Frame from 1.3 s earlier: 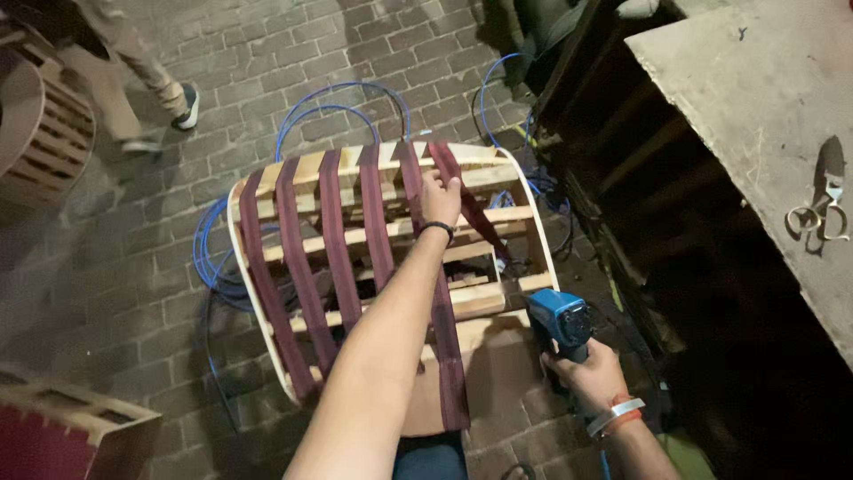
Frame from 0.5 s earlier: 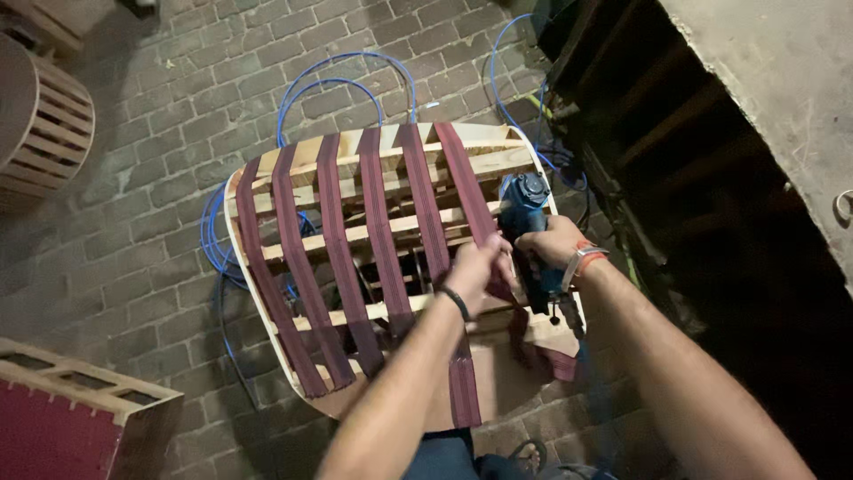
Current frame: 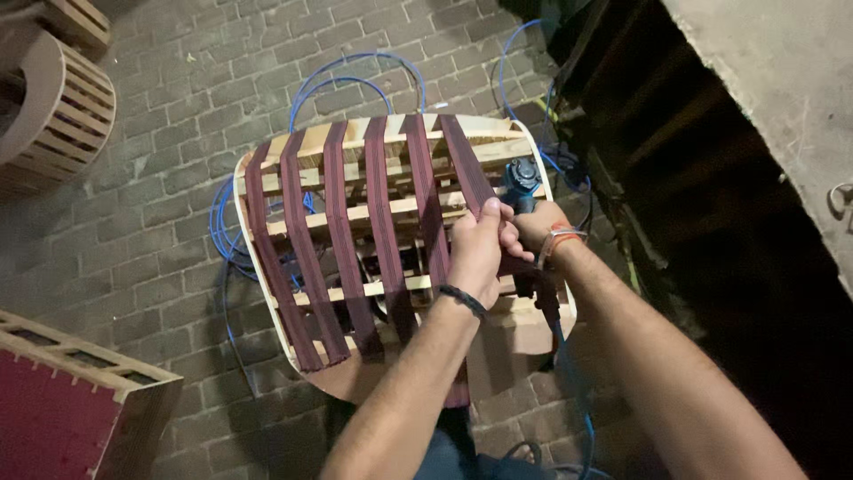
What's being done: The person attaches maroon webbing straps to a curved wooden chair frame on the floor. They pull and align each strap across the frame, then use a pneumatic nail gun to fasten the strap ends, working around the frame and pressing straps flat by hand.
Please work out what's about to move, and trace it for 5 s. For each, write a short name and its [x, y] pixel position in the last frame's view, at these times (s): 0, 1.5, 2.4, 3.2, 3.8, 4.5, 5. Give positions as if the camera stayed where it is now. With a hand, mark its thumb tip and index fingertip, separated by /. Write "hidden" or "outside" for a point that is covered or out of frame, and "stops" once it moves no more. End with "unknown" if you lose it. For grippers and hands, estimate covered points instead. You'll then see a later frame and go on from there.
blue pneumatic nail gun: [522, 200] [552, 382] [535, 362] [521, 363] [543, 371] [586, 331] [833, 311]
maroon webbing strap: [480, 200] [485, 249] [488, 250] [487, 245] [487, 245] [487, 235] [487, 235]
left hand: [492, 206]/[511, 223] [515, 369]/[523, 393] [515, 367]/[526, 405] [509, 368]/[525, 374] [507, 381]/[498, 379] [495, 287]/[493, 266] [502, 283]/[495, 259]
right hand: [508, 217]/[513, 232] [552, 410]/[555, 404] [541, 394]/[549, 389] [529, 393]/[538, 382] [541, 403]/[546, 399] [582, 365]/[599, 350] [792, 338]/[823, 301]

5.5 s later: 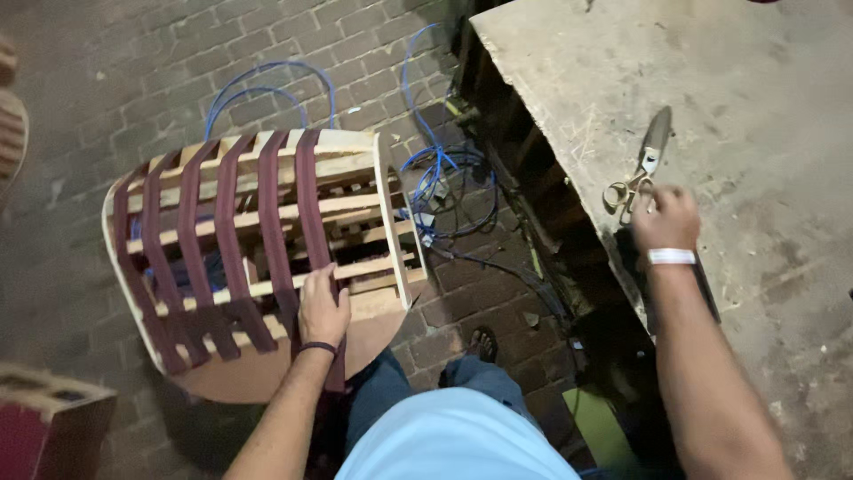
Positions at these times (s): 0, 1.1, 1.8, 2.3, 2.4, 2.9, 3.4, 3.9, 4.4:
large metal scissors: [642, 167] [410, 324] [383, 324] [375, 325] [368, 322] [352, 322] [329, 328] [447, 204] [634, 142]
maroon webbing strap: hidden hidden hidden [317, 343] [322, 343] [323, 343] [319, 352] [329, 346] [336, 301]
left hand: [346, 293]/[331, 267] [337, 343]/[343, 341] [347, 346]/[347, 346] [321, 349]/[309, 348] [329, 349]/[310, 346] [324, 343]/[328, 342] [320, 351]/[324, 348] [328, 346]/[333, 343] [337, 303]/[330, 306]
right hand: [640, 205]/[648, 198] [443, 324]/[470, 330] [423, 328]/[446, 325] [416, 326]/[445, 323] [409, 320]/[440, 322] [393, 327]/[401, 306] [372, 337]/[391, 325] [458, 242]/[466, 251] [622, 194]/[641, 184]

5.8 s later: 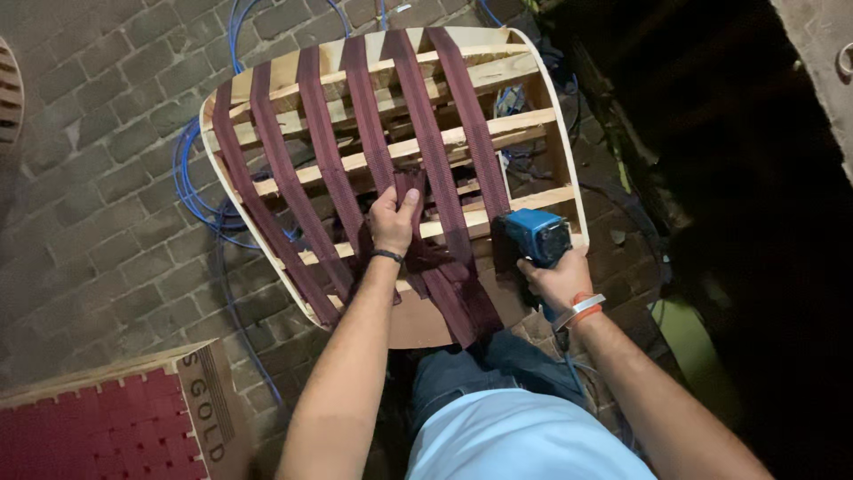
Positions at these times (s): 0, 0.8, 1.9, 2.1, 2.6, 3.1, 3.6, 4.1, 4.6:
blue pneumatic nail gun: [538, 244] [475, 254] [489, 134] [465, 131] [416, 122] outside outside outside outside
maroon webbing strap: [413, 200] [408, 193] [442, 211] [436, 209] [433, 208] [439, 195] [445, 202] stops
left hand: [413, 191]/[413, 189] [409, 189]/[415, 188] [443, 198]/[428, 209] [441, 198]/[428, 207] [434, 195]/[425, 201] [440, 194]/[431, 201] [445, 199]/[435, 210] stops
right hand: [520, 265]/[530, 267] [481, 279]/[482, 269] [499, 161]/[509, 174] [477, 164]/[487, 171] [452, 157]/[462, 152] [487, 32]/[495, 44] [465, 44]/[472, 53] [437, 50]/[448, 59] [433, 62]/[458, 70]

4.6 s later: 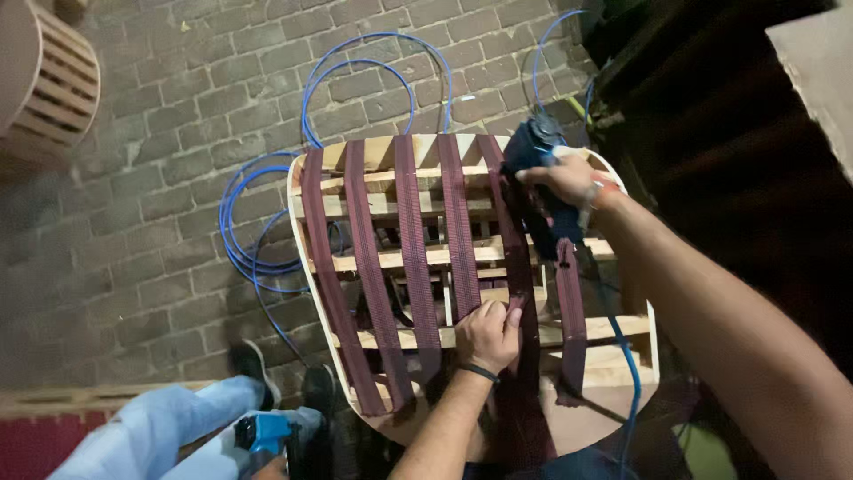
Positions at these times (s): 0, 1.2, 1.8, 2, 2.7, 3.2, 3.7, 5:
blue pneumatic nail gun: [540, 171] outside outside outside outside outside hidden hidden
curved wooden chair frame: [473, 287] [473, 287] [473, 287] [473, 287] [468, 263] [461, 279] [446, 296] [498, 299]
maroon webbing strap: [516, 312] [549, 354] [502, 378] [460, 390] [476, 395] [420, 422] [363, 419] [349, 366]
left hand: [518, 309]/[503, 318] [558, 354]/[555, 353] [511, 380]/[512, 381] [472, 386]/[473, 384] [490, 399]/[471, 373] [438, 430]/[410, 397] [382, 429]/[352, 401] [356, 366]/[341, 349]
right hand: [524, 178]/[544, 188] outside [805, 305]/[815, 284] [670, 293]/[674, 274] [547, 269]/[545, 259] [516, 340]/[524, 336] [464, 383]/[480, 386] [494, 338]/[523, 275]

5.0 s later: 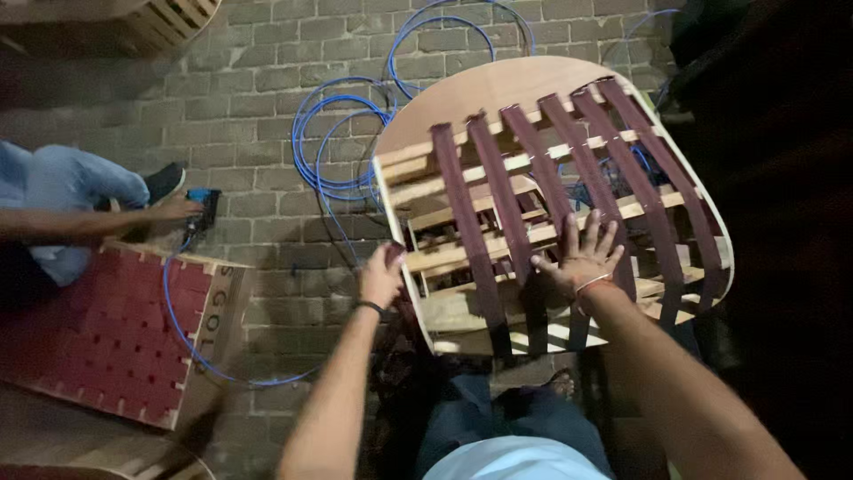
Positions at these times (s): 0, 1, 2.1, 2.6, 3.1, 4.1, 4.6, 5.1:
blue pneumatic nail gun: hidden hidden outside [688, 196] [555, 143] [566, 155] [566, 155] [566, 147]
curved wooden chair frame: [549, 213] [562, 195] stops
maroon webbing strap: [395, 256] [474, 274] [525, 248] [532, 227] [428, 233] [458, 179] [443, 177] [436, 161]
left hand: [401, 256]/[391, 240] [484, 279]/[479, 284] [529, 254]/[519, 219] [535, 233]/[523, 208] [437, 224]/[448, 225] [447, 175]/[444, 178] [447, 169]/[444, 154] [438, 130]/[430, 138]
right hand: [531, 261]/[572, 214] [567, 271]/[589, 200] outside [661, 223]/[673, 202] [535, 173]/[536, 130] [475, 159]/[480, 147] [460, 163]/[455, 155] [532, 177]/[550, 154]

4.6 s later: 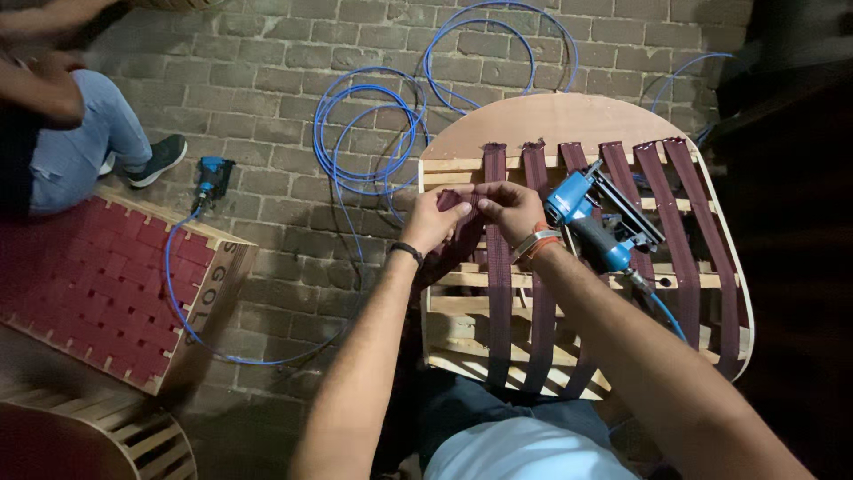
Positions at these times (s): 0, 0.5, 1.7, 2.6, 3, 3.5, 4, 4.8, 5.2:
blue pneumatic nail gun: [593, 216] [595, 208] [502, 153] [486, 146] [549, 179] [559, 194] [557, 193] [567, 204] [567, 204]
maroon webbing strap: [461, 213] [456, 188] [472, 174] [467, 198] [462, 202] [449, 215] [464, 237] [463, 209] [463, 209]
maroon webbing strap: hidden hidden hidden hidden hidden hidden hidden [452, 258] [442, 226]
left hand: [467, 207]/[467, 190] [465, 160]/[455, 164] [474, 160]/[462, 162] [457, 216]/[450, 202] [464, 250]/[444, 233] [449, 291]/[442, 278] [476, 367]/[466, 361] [458, 251]/[456, 234] [442, 195]/[434, 190]
right hand: [481, 202]/[477, 192] [554, 232]/[577, 211] [502, 180]/[513, 185] [486, 177]/[497, 173] [548, 209]/[564, 168] [548, 233]/[556, 180] [547, 231]/[556, 179] [471, 245]/[464, 239] [510, 231]/[516, 214]

